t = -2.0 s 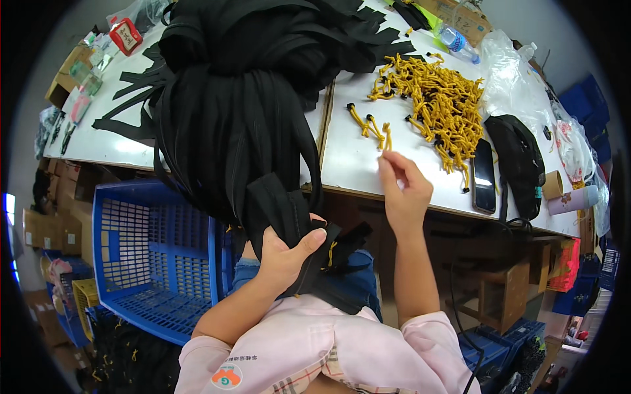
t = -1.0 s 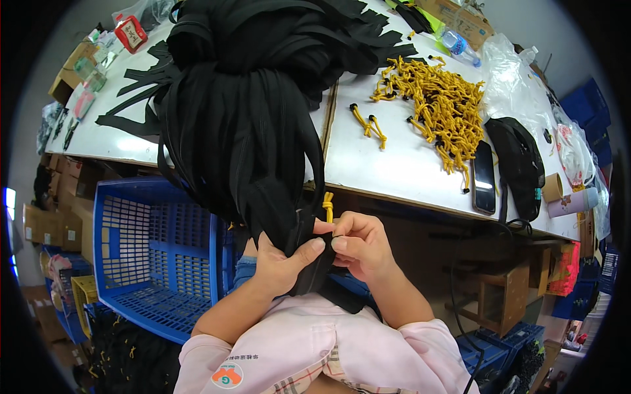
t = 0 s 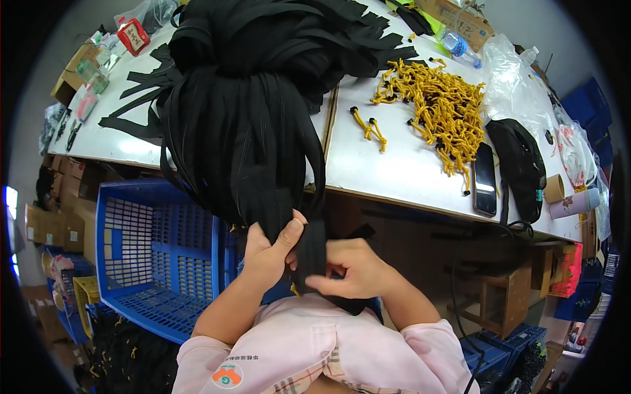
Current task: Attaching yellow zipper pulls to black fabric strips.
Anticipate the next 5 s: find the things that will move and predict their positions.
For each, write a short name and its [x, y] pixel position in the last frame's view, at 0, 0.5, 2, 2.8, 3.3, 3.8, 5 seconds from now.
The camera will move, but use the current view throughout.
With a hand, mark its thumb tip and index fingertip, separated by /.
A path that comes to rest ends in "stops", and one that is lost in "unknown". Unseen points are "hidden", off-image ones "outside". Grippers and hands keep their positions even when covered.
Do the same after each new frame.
yellow cord zipper pull: [327, 235] [333, 256] [333, 256] [333, 256] hidden hidden hidden
yellow cord zipper pull: hidden hidden [375, 152] [369, 173] [324, 216] [335, 231] [320, 222]
small bunch of black fabric strips: [268, 205] [275, 216] [279, 211] [280, 213] [280, 227] [274, 222] [252, 237]
black fabric strip: hidden hidden [324, 244] [324, 241] [324, 245] [326, 248] [309, 249]
left hand: [300, 222]/[302, 227] [324, 247]/[318, 238] [316, 239]/[320, 234] [325, 239]/[324, 230] [326, 244]/[327, 236] [322, 245]/[324, 227] [310, 248]/[308, 230]
right hand: [315, 277]/[312, 259] [330, 243]/[326, 247] [387, 156]/[392, 152] [371, 187]/[376, 181] [337, 240]/[335, 227] [366, 289]/[347, 276] [324, 246]/[323, 240]

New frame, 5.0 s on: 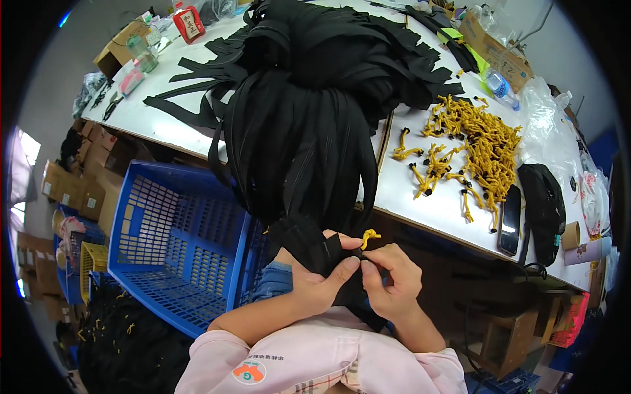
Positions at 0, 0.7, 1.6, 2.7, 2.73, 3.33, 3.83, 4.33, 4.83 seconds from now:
yellow cord zipper pull: [369, 238] [358, 242] hidden [374, 273] [374, 273] [374, 273] hidden hidden hidden
yellow cord zipper pull: [426, 184] [426, 184] [426, 184] [430, 188] [430, 189] [377, 225] [369, 239] [374, 246] [368, 248]
small bunch of black fabric strips: [304, 241] [312, 237] [324, 236] [327, 230] [331, 229] [323, 238] [320, 239] [325, 232] [329, 244]
left hand: [356, 261]/[358, 244] [360, 265]/[364, 250] [361, 264]/[355, 262] [366, 260]/[365, 256] [365, 255]/[365, 255] [367, 256]/[365, 249] [362, 263]/[361, 250] [358, 264]/[364, 246] [366, 267]/[371, 255]
right hand: [368, 261]/[369, 255] [365, 266]/[365, 268] [355, 288]/[365, 278] [420, 205]/[415, 196] [435, 186]/[431, 174] [378, 254]/[389, 241] [372, 262]/[379, 254] [377, 265]/[375, 268] [373, 270]/[371, 273]

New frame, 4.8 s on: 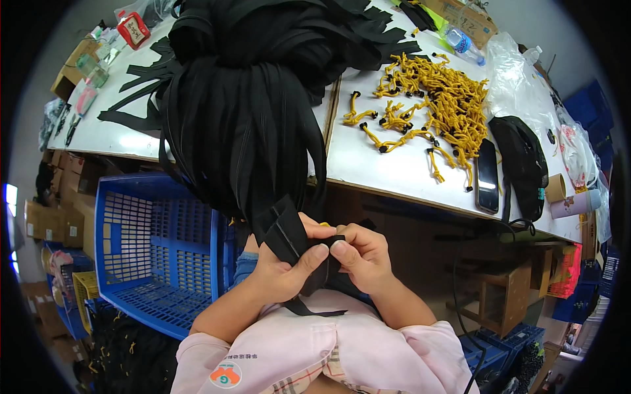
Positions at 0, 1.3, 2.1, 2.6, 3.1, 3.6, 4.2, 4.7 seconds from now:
yellow cord zipper pull: [324, 226] hidden [336, 257] [336, 257] hidden hidden hidden hidden
yellow cord zipper pull: [397, 142] [397, 142] [400, 156] [333, 210] [332, 241] [334, 242] [335, 243] [339, 265]
small bunch of black fabric strips: [281, 227] [283, 218] [291, 212] [280, 220] [279, 218] [278, 226] hidden hidden
black fabric strip: hidden hidden [328, 236] [325, 243] [324, 247] [327, 243] [310, 248] hidden
black fabric strip: hidden hidden hidden hidden hidden hidden [263, 210] [326, 239]
left hand: [325, 246]/[329, 232] [327, 242]/[326, 229] [326, 229]/[325, 219] [327, 241]/[326, 230] [317, 242]/[324, 226] [320, 243]/[325, 226] [288, 217]/[294, 223] [328, 245]/[333, 228]
right hand: [335, 248]/[336, 252] [337, 240]/[335, 241] [396, 155]/[396, 151] [334, 234]/[339, 224] [338, 248]/[337, 247] [330, 251]/[332, 249] [315, 289]/[320, 278] [337, 240]/[337, 245]

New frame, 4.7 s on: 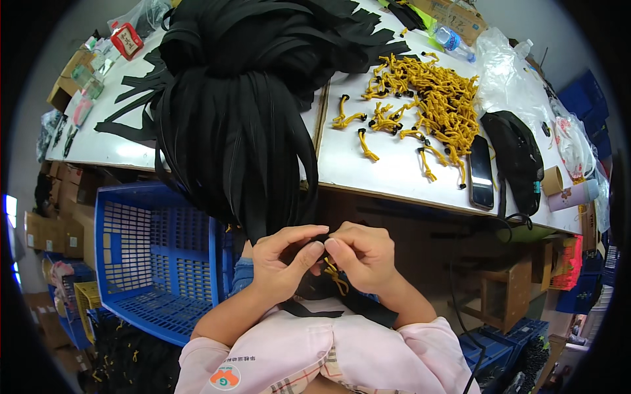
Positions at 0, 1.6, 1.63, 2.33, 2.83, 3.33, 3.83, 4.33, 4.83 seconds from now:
yellow cord zipper pull: [367, 147] [310, 227] [313, 220] [308, 216] [312, 220] [311, 250] hidden hidden hidden
black fabric strip: [317, 242] [313, 239] [313, 238] [315, 250] [324, 249] [293, 227] [290, 238] hidden hidden
large bundle of black fabric strips: [245, 39] [245, 39] [245, 39] [245, 39] [245, 39] [245, 39] [230, 33] [237, 24] [237, 29]
left hand: [319, 248]/[323, 231] [315, 244]/[312, 226] [312, 242]/[309, 223] [311, 251]/[320, 234] [313, 255]/[320, 238] [262, 192]/[254, 187] [223, 26]/[203, 43] [216, 21]/[208, 20] [215, 13]/[211, 5]
right hand: [327, 243]/[328, 248] [324, 240]/[324, 226] [323, 240]/[326, 226] [323, 248]/[327, 250] [319, 257]/[325, 258] [307, 290]/[324, 280] [322, 264]/[330, 248] [251, 27]/[243, 27] [237, 6]/[234, 13]

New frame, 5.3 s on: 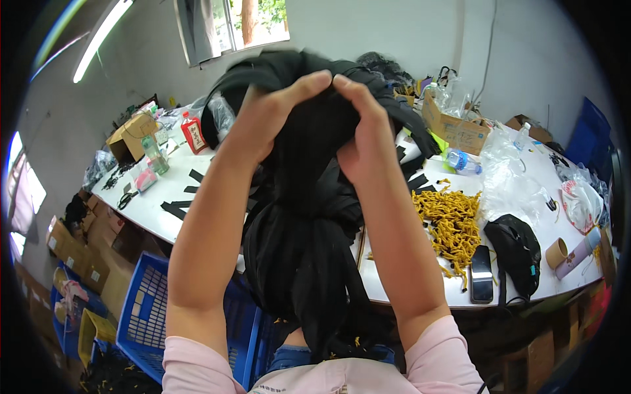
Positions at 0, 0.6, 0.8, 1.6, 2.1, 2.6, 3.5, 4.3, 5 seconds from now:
large bundle of black fabric strips: [315, 98] [443, 98] [445, 118] [425, 108] [343, 79] [341, 118] [474, 192] [333, 279] [335, 300]
left hand: [324, 81]/[323, 79] [470, 103]/[420, 57] [457, 131]/[435, 75] [451, 169]/[451, 140] [355, 93]/[382, 92] [374, 135]/[394, 134] [476, 261]/[420, 204] [335, 313]/[349, 314] [345, 336]/[350, 321]
right hand: [345, 82]/[329, 79] [483, 88]/[454, 73] [466, 105]/[449, 96] [472, 118]/[439, 106] [387, 110]/[437, 72] [359, 173]/[409, 99] [485, 236]/[436, 165] [333, 299]/[338, 302] [345, 311]/[340, 298]

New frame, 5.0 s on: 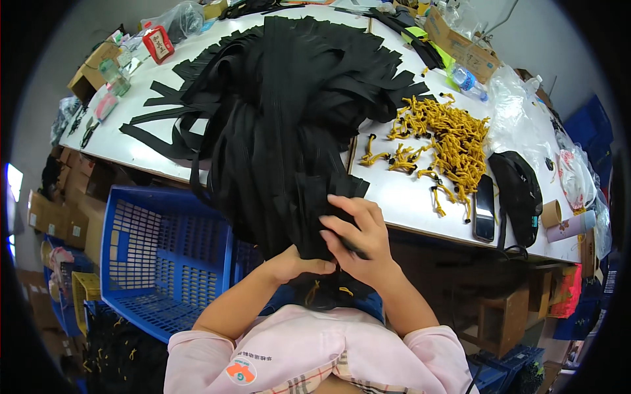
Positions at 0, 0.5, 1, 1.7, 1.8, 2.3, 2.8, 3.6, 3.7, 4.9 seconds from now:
large bundle of black fabric strips: [317, 217] [322, 243] [313, 238] [305, 242] [304, 240] [305, 213] [300, 211] [283, 243] [283, 243] [292, 231]
left hand: [332, 265]/[337, 246] [319, 294]/[328, 284] [312, 295]/[323, 285] [302, 296]/[314, 282] [303, 293]/[314, 280] [331, 267]/[335, 253] [328, 256]/[322, 230] [330, 257]/[328, 248] [330, 258]/[328, 249] [335, 249]/[334, 233]
right hand: [332, 233]/[326, 216] [328, 160]/[321, 135] [328, 26]/[330, 27] [323, 65]/[330, 57] [327, 61]/[332, 50] [329, 238]/[329, 218] [336, 247]/[338, 237] [339, 257]/[338, 257] [341, 257]/[339, 258] [350, 247]/[345, 237]

